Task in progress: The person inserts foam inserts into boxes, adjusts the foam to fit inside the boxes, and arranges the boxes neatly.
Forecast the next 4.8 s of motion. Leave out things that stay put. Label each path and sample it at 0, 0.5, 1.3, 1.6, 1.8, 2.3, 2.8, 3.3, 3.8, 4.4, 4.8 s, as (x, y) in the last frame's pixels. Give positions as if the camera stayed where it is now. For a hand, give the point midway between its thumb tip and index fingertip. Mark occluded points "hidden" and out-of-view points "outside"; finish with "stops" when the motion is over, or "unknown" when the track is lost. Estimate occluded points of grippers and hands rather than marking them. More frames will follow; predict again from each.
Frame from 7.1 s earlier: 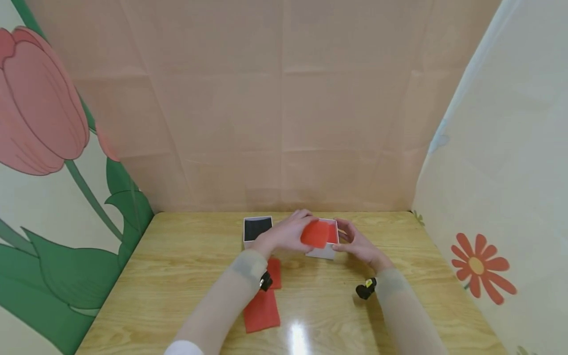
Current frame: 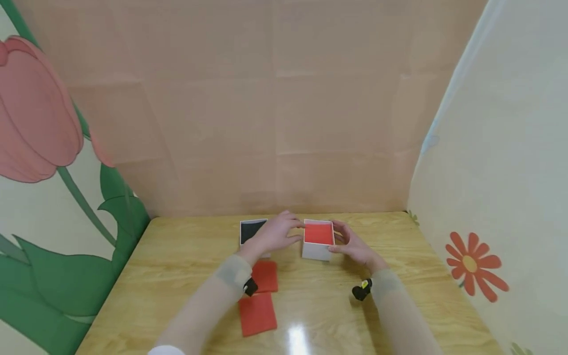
red foam square: (264, 276) (264, 276) (264, 276) (260, 278) (261, 278) (260, 277) (260, 276) (260, 276) (263, 275) (275, 270) (285, 261)
left hand: (314, 234) (283, 257) (271, 275) (271, 275) (270, 276) (270, 275) (271, 275) (271, 274) (275, 272) (287, 267) (296, 259)

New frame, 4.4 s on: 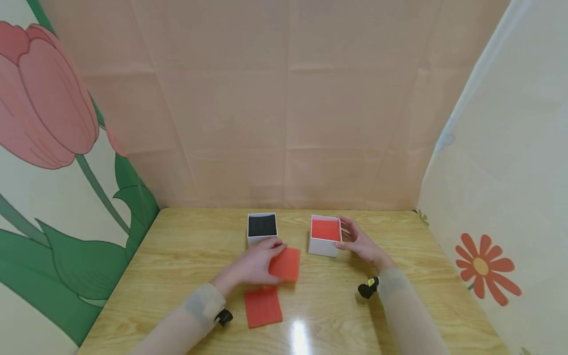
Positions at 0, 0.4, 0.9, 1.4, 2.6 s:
red foam square: (284, 264) (294, 256) (306, 247) (316, 237) (327, 229)
left hand: (295, 262) (305, 254) (317, 246) (327, 238) (336, 229)

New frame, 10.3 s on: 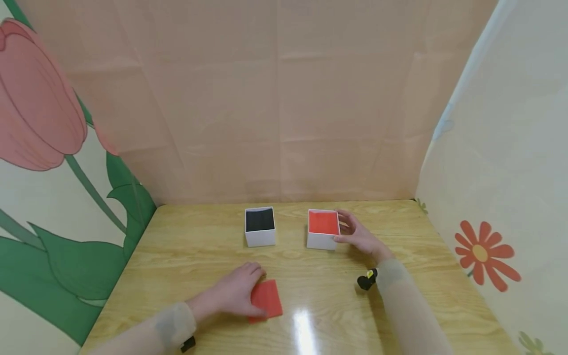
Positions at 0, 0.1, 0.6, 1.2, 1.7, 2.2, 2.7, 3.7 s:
red foam square: (264, 301) (265, 300) (264, 296) (265, 292) (270, 284) (290, 267) (308, 256) (326, 221)
left hand: (278, 294) (277, 297) (273, 295) (274, 290) (280, 283) (300, 267) (317, 255) (334, 222)

